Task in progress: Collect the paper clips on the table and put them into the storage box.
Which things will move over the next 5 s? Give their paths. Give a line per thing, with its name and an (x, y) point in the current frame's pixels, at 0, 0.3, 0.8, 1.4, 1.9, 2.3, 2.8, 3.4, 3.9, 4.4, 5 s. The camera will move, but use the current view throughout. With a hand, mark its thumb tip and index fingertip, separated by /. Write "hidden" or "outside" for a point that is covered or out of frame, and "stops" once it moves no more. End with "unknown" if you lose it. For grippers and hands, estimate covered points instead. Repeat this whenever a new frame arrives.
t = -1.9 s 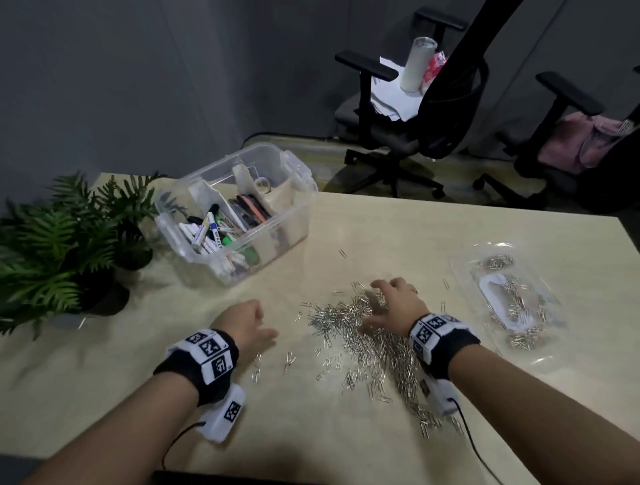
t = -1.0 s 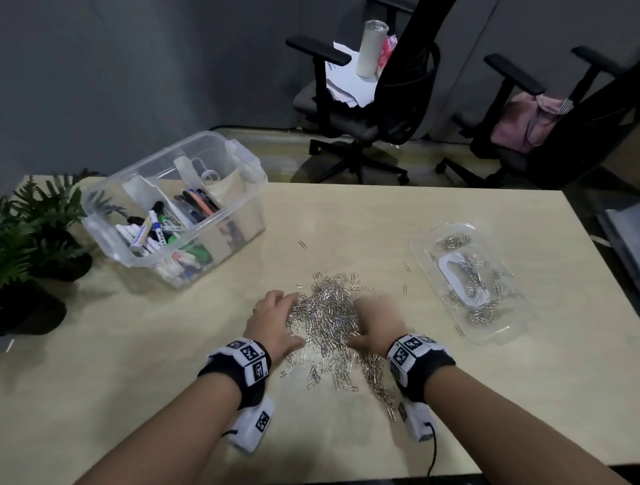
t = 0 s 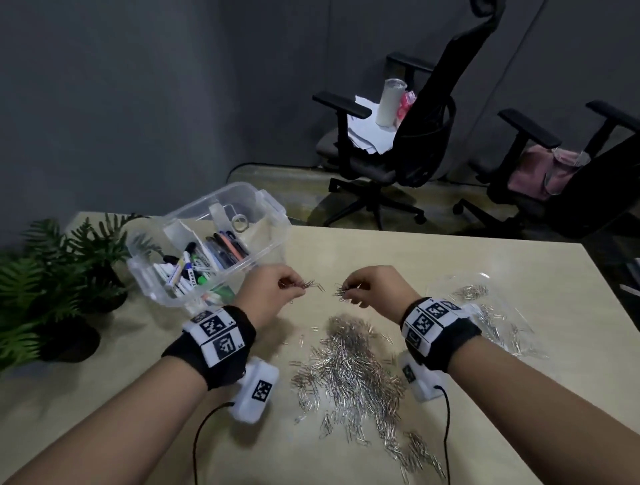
pile of silver paper clips: (352, 382) (352, 382) (352, 382) (352, 382) (357, 396) (356, 395) (348, 384) (350, 375) (350, 375) (350, 375) (364, 385)
small bunch of paper clips: (312, 285) (270, 221) (263, 245) (265, 243) hidden hidden hidden hidden hidden hidden hidden
small bunch of paper clips: (341, 292) (300, 234) (271, 220) hidden hidden hidden hidden hidden hidden hidden hidden
small bunch of paper clips: hidden hidden hidden hidden hidden (331, 355) (322, 339) (262, 219) (260, 245) hidden hidden
small bunch of paper clips: hidden hidden hidden hidden hidden (353, 352) (356, 339) (312, 245) (265, 215) hidden hidden
left hand: (304, 292)/(305, 288) (265, 228)/(263, 225) (255, 232)/(262, 229) (312, 276)/(311, 266) (336, 374)/(322, 325) (336, 362)/(337, 347) (324, 340)/(323, 335) (274, 222)/(272, 219) (244, 219)/(253, 214) (290, 244)/(289, 235) (357, 369)/(348, 333)
right hand: (346, 296)/(345, 294) (306, 236)/(304, 235) (274, 222)/(273, 220) (323, 273)/(324, 260) (335, 343)/(329, 315) (358, 355)/(352, 346) (356, 339)/(355, 337) (319, 247)/(319, 246) (270, 215)/(269, 212) (307, 252)/(311, 245) (373, 375)/(374, 333)

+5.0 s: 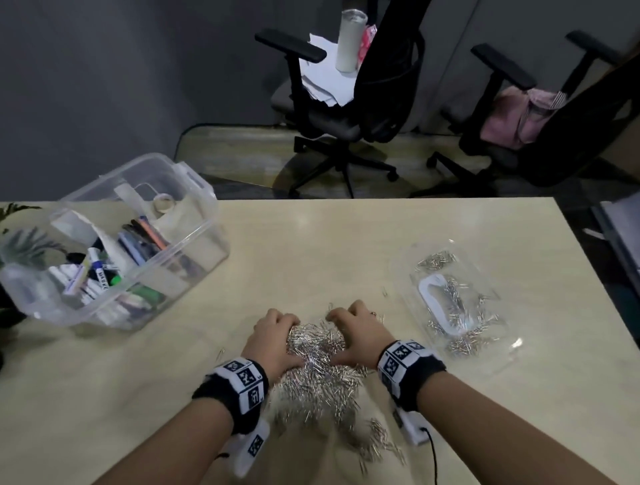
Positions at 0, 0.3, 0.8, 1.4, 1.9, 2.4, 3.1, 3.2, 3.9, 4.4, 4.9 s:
small bunch of paper clips: hidden (296, 334) (281, 320) (182, 225) (161, 193) hidden hidden hidden hidden hidden hidden
small bunch of paper clips: hidden (331, 332) (323, 326) (232, 221) (183, 200) hidden hidden hidden hidden hidden hidden
small bunch of paper clips: hidden hidden hidden hidden hidden hidden hidden hidden (293, 339) (282, 303) (181, 212)
small bunch of paper clips: hidden hidden hidden hidden hidden hidden hidden hidden (332, 346) (321, 329) (261, 233)
left hand: (310, 361)/(300, 320) (299, 341)/(296, 328) (290, 329)/(288, 318) (194, 239)/(184, 223) (169, 197)/(158, 184) (196, 213)/(196, 206) (303, 382)/(282, 330) (306, 381)/(291, 333) (293, 342)/(294, 334) (279, 308)/(283, 303) (181, 214)/(181, 208)
right hand: (328, 366)/(329, 318) (332, 342)/(333, 331) (322, 330)/(321, 324) (226, 219)/(224, 211) (182, 204)/(185, 193) (273, 249)/(277, 242) (336, 379)/(363, 332) (326, 382)/(345, 332) (331, 353)/(335, 349) (320, 330)/(320, 327) (267, 244)/(268, 243)

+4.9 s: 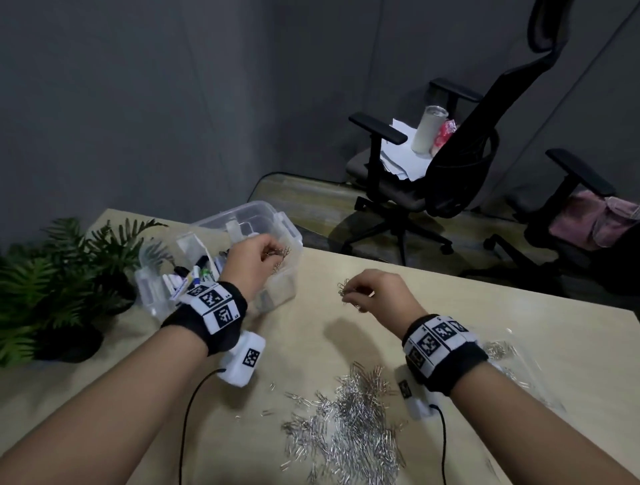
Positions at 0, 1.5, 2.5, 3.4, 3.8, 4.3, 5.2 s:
pile of silver paper clips: (345, 428) (354, 437) (357, 441) (347, 428) (347, 428) (347, 428) (363, 438)
small bunch of paper clips: hidden hidden (351, 384) (267, 257) (273, 248) hidden hidden
small bunch of paper clips: hidden hidden (374, 397) (285, 252) hidden hidden hidden
left hand: (281, 257)/(282, 252) (350, 404)/(341, 352) (351, 387)/(352, 380) (275, 258)/(272, 250) (280, 242)/(279, 236) (294, 265)/(289, 247) (359, 389)/(367, 373)
right hand: (346, 299)/(347, 298) (367, 413)/(379, 365) (373, 399)/(380, 398) (293, 254)/(297, 254) (300, 252)/(297, 243) (374, 349)/(376, 332) (373, 400)/(375, 370)

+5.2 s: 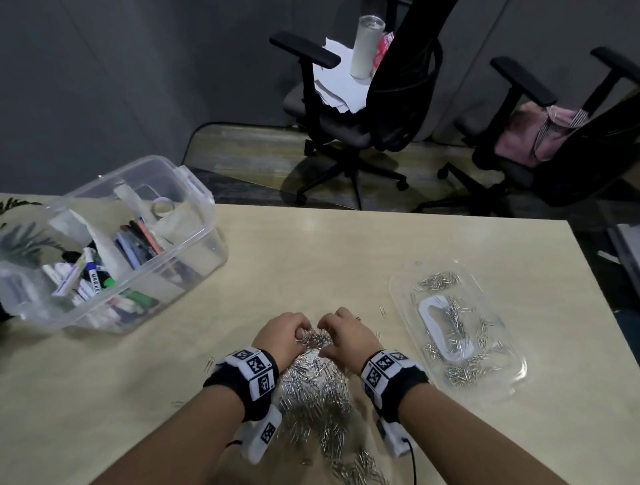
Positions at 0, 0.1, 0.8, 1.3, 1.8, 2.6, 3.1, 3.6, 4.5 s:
pile of silver paper clips: (315, 390) (316, 386) (299, 383) (299, 383) (299, 383) (299, 383) (301, 397) (311, 398) (300, 395)
small bunch of paper clips: (307, 339) (308, 337) (283, 332) (222, 271) (155, 205) hidden hidden hidden hidden
small bunch of paper clips: (322, 339) (323, 336) (317, 342) (255, 267) (180, 206) hidden hidden hidden hidden
left hand: (304, 346)/(311, 329) (302, 343)/(308, 332) (284, 337)/(281, 330) (222, 277)/(219, 269) (162, 215)/(156, 208) (199, 215)/(197, 210) (284, 367)/(277, 332) (307, 378)/(307, 326) (287, 346)/(284, 339)
right hand: (319, 353)/(319, 324) (320, 347)/(320, 326) (315, 345)/(321, 340) (255, 271)/(262, 270) (177, 219)/(186, 214) (282, 256)/(287, 246) (312, 367)/(313, 329) (321, 387)/(321, 340) (315, 359)/(317, 356)

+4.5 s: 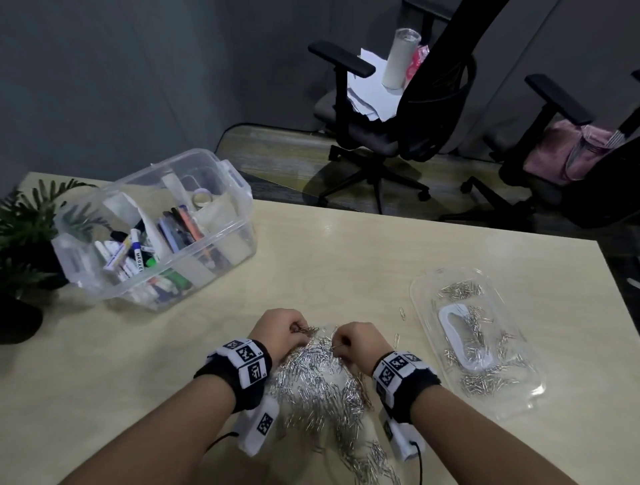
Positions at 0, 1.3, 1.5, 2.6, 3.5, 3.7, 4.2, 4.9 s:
pile of silver paper clips: (318, 385) (291, 369) (291, 369) (314, 393) (317, 393) (314, 388) (303, 385) (302, 385)
small bunch of paper clips: (305, 330) (216, 203) hidden hidden hidden hidden hidden hidden
small bunch of paper clips: (336, 345) (229, 198) hidden hidden hidden hidden hidden hidden
small bunch of paper clips: hidden hidden hidden hidden (302, 344) (295, 327) (286, 327) (274, 328)
left hand: (310, 337)/(307, 330) (222, 210)/(216, 203) (228, 215)/(227, 213) (291, 354)/(272, 304) (298, 346)/(299, 342) (293, 330)/(290, 326) (279, 305)/(269, 275) (280, 344)/(279, 323)
right hand: (334, 352)/(336, 350) (232, 195)/(235, 190) (245, 188)/(246, 186) (338, 388)/(349, 329) (318, 346)/(323, 340) (318, 341)/(324, 339) (318, 341)/(324, 337) (318, 353)/(319, 331)

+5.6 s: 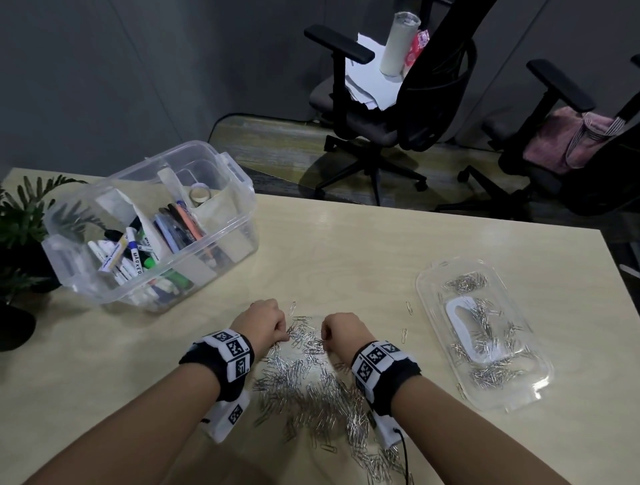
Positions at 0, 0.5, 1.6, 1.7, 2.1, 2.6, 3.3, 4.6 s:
pile of silver paper clips: (310, 388) (313, 391) (312, 381) (312, 381) (312, 381) (312, 381) (318, 396) (320, 396)
small bunch of paper clips: (285, 335) (276, 336) (277, 283) (263, 267) (196, 224) hidden hidden hidden
small bunch of paper clips: (325, 345) (326, 347) (304, 284) (288, 258) hidden hidden hidden hidden
left hand: (291, 335)/(282, 333) (278, 346)/(272, 336) (279, 285)/(275, 288) (265, 270)/(261, 271) (194, 239)/(190, 236) (227, 210)/(223, 214) (289, 346)/(283, 300) (306, 356)/(306, 342)
right hand: (329, 340)/(325, 339) (333, 343)/(326, 346) (310, 289)/(310, 284) (296, 262)/(295, 258) (210, 196)/(211, 191) (251, 200)/(253, 192) (305, 340)/(291, 323) (318, 359)/(319, 340)

